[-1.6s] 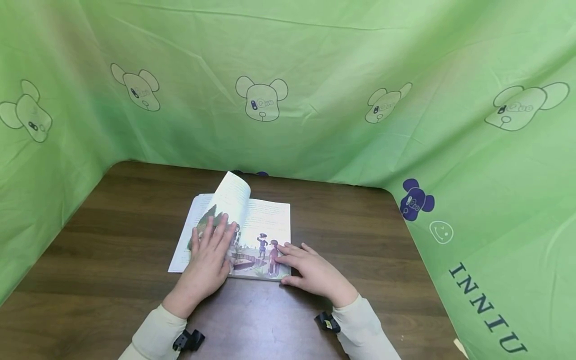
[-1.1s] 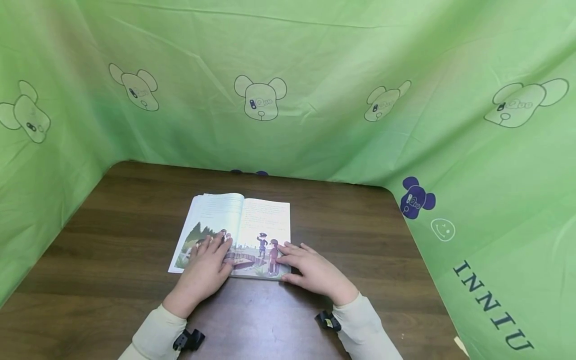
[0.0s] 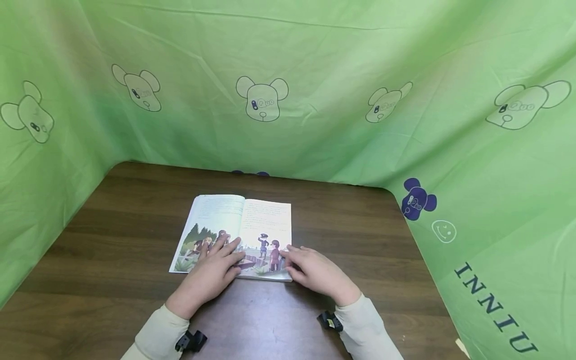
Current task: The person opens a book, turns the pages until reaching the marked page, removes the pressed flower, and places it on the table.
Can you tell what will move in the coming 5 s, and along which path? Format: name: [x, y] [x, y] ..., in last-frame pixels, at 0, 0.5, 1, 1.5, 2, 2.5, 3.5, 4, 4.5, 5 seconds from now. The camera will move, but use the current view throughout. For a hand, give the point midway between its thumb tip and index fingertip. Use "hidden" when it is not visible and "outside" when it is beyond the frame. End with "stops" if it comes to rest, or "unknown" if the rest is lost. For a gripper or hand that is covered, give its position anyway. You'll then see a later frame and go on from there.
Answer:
left hand: [258, 262] [260, 265] [259, 261] [255, 256] [244, 239] [246, 241] [249, 254] [249, 254] [259, 264] [257, 262]
right hand: [303, 268] [300, 261] [300, 254] [304, 241] [297, 259] [295, 266] [298, 269] [304, 274] [301, 260] [303, 246]

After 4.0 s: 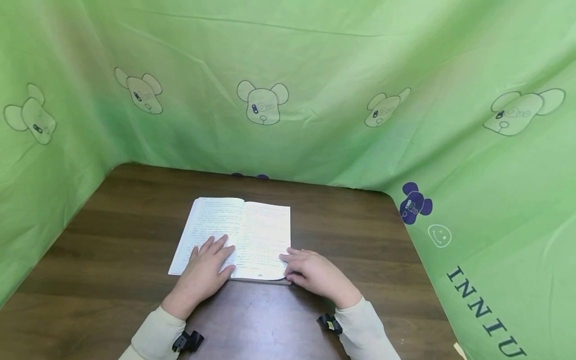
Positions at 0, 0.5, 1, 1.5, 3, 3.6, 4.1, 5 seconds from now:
left hand: [248, 257] [258, 267] [257, 264] [246, 243] [249, 256] [259, 266] [261, 270] [250, 246]
right hand: [303, 277] [300, 263] [302, 249] [296, 262] [296, 275] [303, 274] [300, 262] [294, 272]

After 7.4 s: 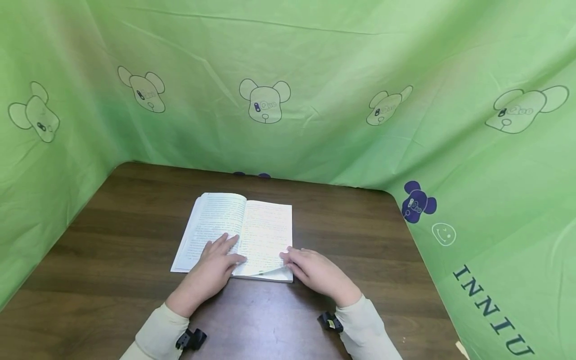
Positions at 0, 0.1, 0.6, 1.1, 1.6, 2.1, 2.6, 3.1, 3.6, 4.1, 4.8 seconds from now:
left hand: [254, 262] [255, 265] [261, 269] [253, 255] [235, 235] [246, 248] [249, 254] [249, 254] [250, 255] [257, 262] [263, 267]
right hand: [302, 264] [302, 264] [300, 259] [306, 246] [295, 267] [297, 273] [298, 272] [298, 271] [303, 275] [300, 264] [300, 259]

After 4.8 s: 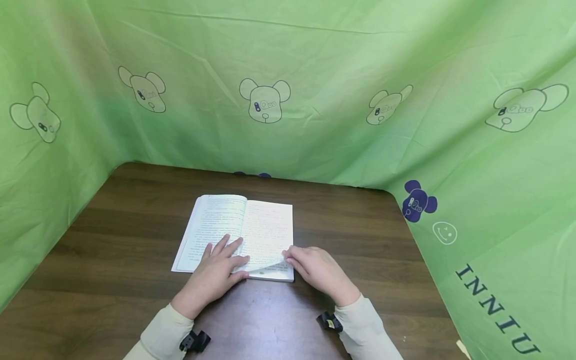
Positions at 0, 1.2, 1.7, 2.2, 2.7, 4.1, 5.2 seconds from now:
left hand: [264, 267] [241, 236] [243, 242] [244, 248] [247, 251] [260, 265] [244, 240]
right hand: [301, 259] [297, 268] [297, 271] [297, 269] [302, 273] [304, 251] [298, 270]

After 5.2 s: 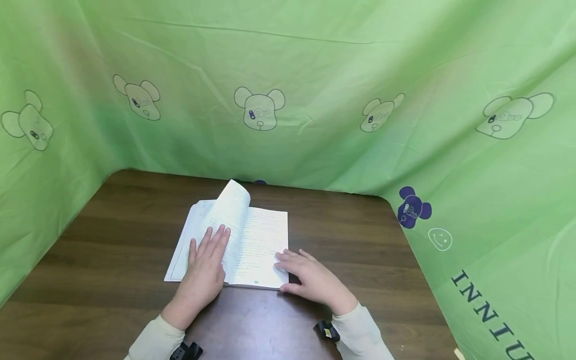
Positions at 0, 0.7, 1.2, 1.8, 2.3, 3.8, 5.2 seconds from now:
left hand: [239, 248] [240, 259] [247, 263] [258, 277] [258, 276] [239, 245] [245, 258]
right hand: [293, 278] [294, 281] [297, 284] [298, 280] [297, 273] [294, 265] [297, 279]

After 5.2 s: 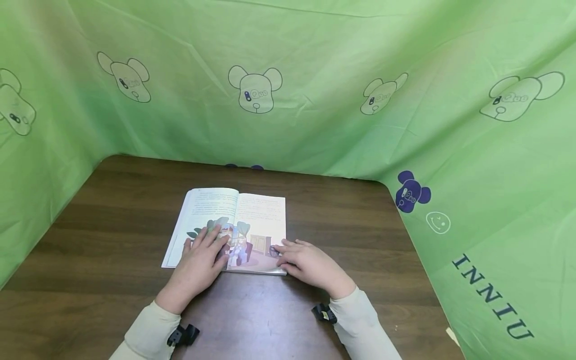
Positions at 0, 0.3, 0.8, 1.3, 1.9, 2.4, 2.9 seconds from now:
left hand: [243, 246] [246, 249] [254, 261] [253, 259] [241, 235] [240, 236] [242, 248]
right hand: [296, 266] [295, 261] [295, 255] [297, 246] [292, 258] [291, 264] [294, 266]

